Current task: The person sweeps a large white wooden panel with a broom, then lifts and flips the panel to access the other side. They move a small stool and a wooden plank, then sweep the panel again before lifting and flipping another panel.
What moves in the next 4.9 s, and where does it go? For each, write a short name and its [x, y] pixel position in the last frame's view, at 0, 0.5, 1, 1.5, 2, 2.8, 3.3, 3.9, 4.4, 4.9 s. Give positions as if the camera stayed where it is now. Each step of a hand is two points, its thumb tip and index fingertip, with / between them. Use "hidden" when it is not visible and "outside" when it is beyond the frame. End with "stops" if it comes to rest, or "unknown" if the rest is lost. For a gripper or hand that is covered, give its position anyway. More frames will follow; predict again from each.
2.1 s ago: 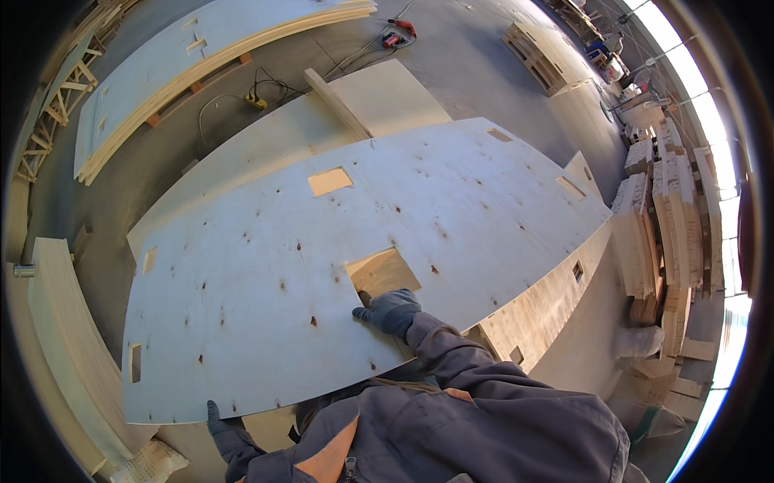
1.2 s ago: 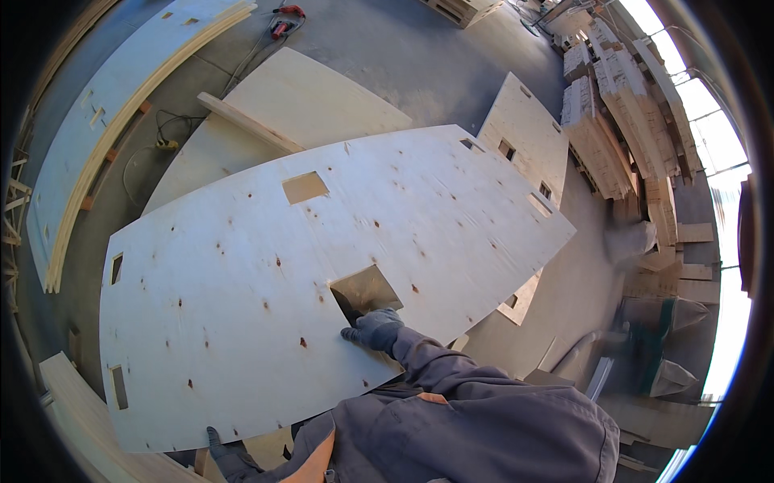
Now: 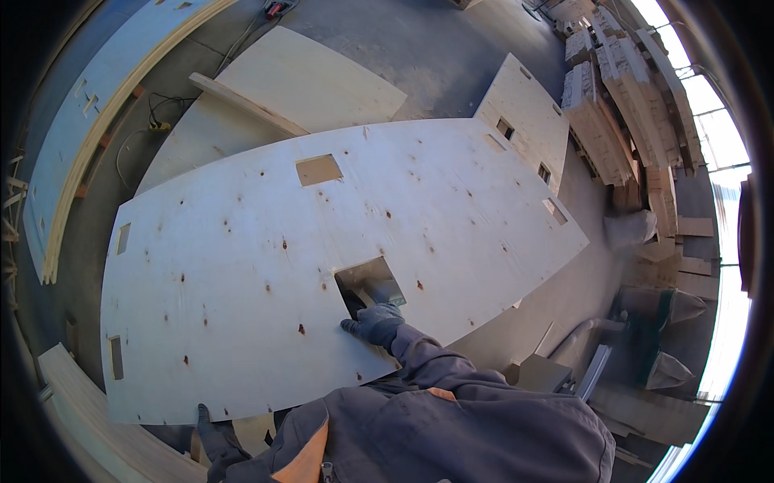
large plywood panel with six rectangular cutouts: [342, 225] [344, 224] [339, 227] [334, 226] [330, 221] [249, 260] [336, 220] [344, 223] [312, 239] [290, 260]
left hand: [199, 407]/[205, 399] [203, 414]/[206, 407] [203, 418]/[206, 411] [207, 408]/[210, 400] [224, 415]/[233, 407] [221, 426]/[226, 423] [109, 372]/[105, 369] [104, 373]/[115, 377] [104, 367]/[117, 369] [129, 380]/[145, 388]
right hand: [347, 324]/[367, 326] [354, 326]/[372, 327] [354, 324]/[374, 328] [352, 318]/[376, 321] [373, 327]/[387, 327] [318, 382]/[307, 383] [322, 380]/[319, 381] [326, 377]/[323, 381] [326, 368]/[327, 372] [258, 435]/[255, 429]

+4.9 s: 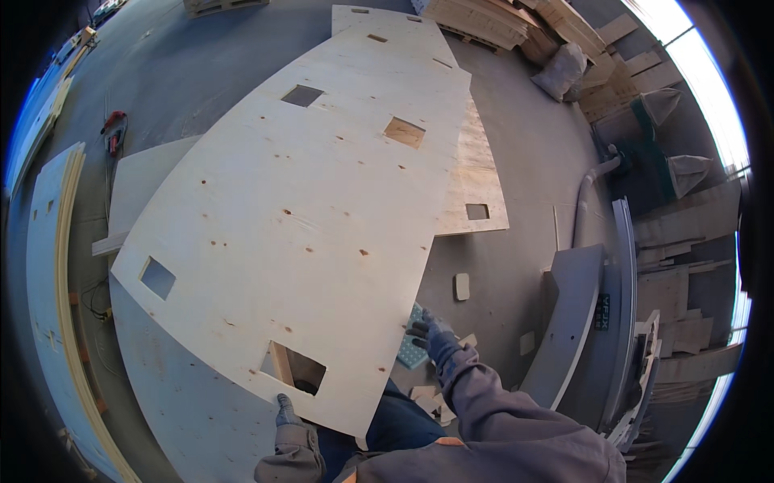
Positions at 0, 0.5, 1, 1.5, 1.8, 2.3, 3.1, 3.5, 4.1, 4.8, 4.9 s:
large plywood panel with six rectangular cutouts: [343, 135] [332, 145] [309, 150] [302, 137] [304, 125] [299, 121] [312, 129] [288, 134] [294, 142] [287, 136] [287, 133]
left hand: [273, 398]/[293, 393] [299, 398]/[315, 396] [332, 403]/[339, 403] [189, 348]/[205, 351] [134, 301]/[146, 305] [134, 304]/[144, 305] [153, 339]/[166, 342] [175, 351]/[190, 357] [156, 325]/[153, 317] [177, 314]/[182, 319] [174, 312]/[179, 317]
right hand: [424, 311]/[417, 317] [373, 447]/[363, 433] [380, 406]/[359, 396] [393, 399]/[371, 391] [398, 395]/[379, 385] [402, 394]/[386, 384] [428, 394]/[414, 389] [320, 385]/[309, 366] [292, 379]/[291, 371] [290, 379]/[288, 377] [289, 383]/[290, 380]

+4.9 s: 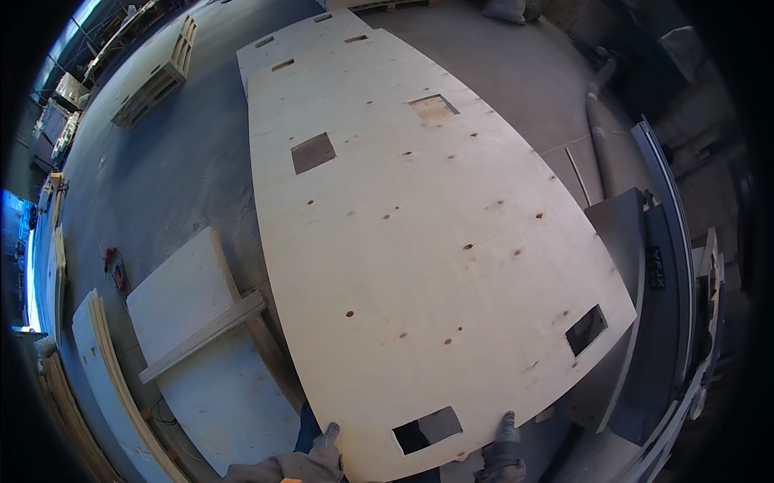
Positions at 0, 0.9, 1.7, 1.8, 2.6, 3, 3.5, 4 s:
right hand: [513, 412]/[504, 410] [499, 410]/[496, 403] [502, 407]/[494, 404] [502, 407]/[495, 404] [500, 408]/[494, 404] [495, 412]/[487, 409] [503, 408]/[498, 405] [502, 410]/[496, 408]

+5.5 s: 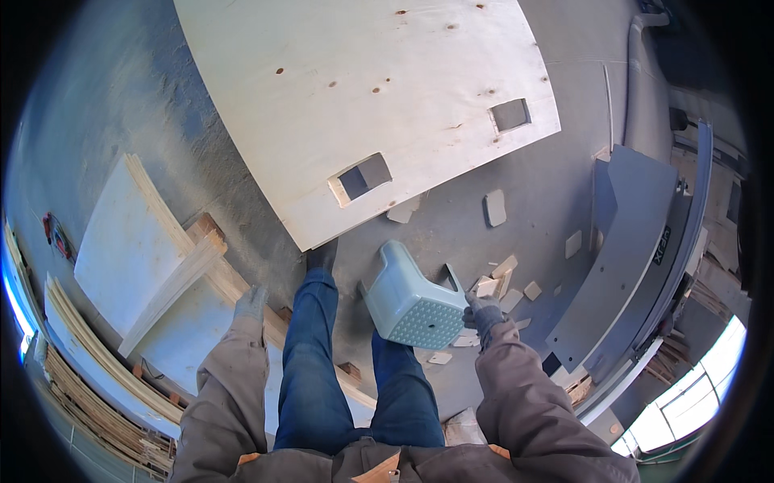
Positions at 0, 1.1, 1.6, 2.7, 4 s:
left hand: [264, 289]/[259, 283] [267, 258]/[252, 254] [268, 351]/[266, 343] [312, 423]/[311, 414] [283, 411]/[284, 404]
right hand: [466, 294]/[468, 303] [429, 345]/[429, 348] [440, 359]/[441, 360] [517, 372]/[523, 365] [218, 281]/[189, 239]

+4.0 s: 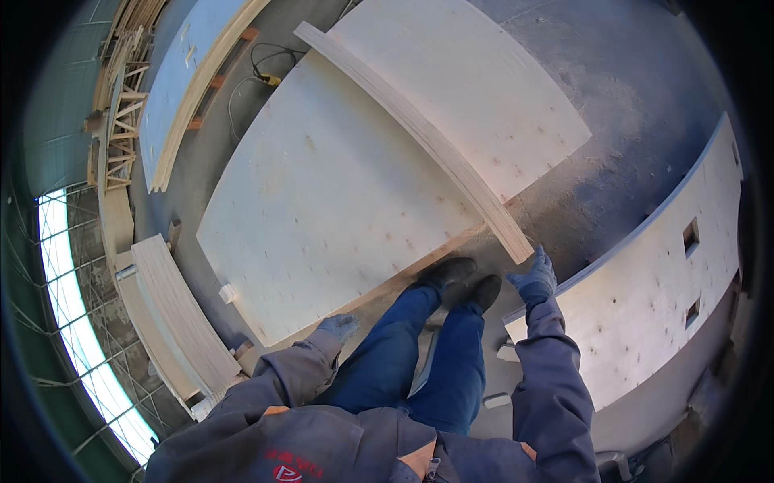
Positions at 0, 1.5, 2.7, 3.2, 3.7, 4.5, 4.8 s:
left hand: [356, 328]/[356, 319] [374, 319]/[377, 312] [342, 388]/[343, 381] [335, 390]/[335, 384] [346, 408]/[349, 407] [326, 406]/[334, 403] [315, 421]/[316, 422]
right hand: [512, 278]/[544, 247] [481, 370]/[490, 372] [561, 353]/[562, 355] [462, 361]/[475, 349] [422, 348]/[435, 339] [395, 361]/[401, 331] [387, 366]/[409, 329]

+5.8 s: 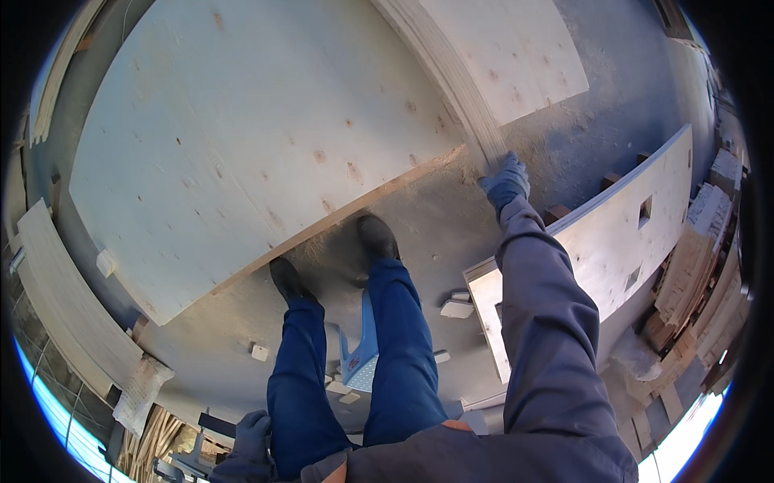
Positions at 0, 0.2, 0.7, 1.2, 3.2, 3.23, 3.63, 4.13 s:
long laminated wooden plank: [438, 54] [411, 52] [426, 102] [480, 225] [595, 328] [595, 328] hidden hidden
left hand: [267, 420]/[265, 413] [261, 394]/[258, 386] [376, 260]/[364, 243] [457, 268]/[436, 254] [287, 365]/[288, 361] [287, 369]/[288, 365] [283, 387]/[277, 376] [215, 449]/[207, 443]
right hand: [479, 180]/[511, 156] [458, 213]/[478, 199] [461, 406]/[487, 379] [453, 439]/[472, 415] [475, 259]/[484, 249] [471, 257]/[481, 246] [334, 320]/[350, 290] [264, 340]/[278, 305]

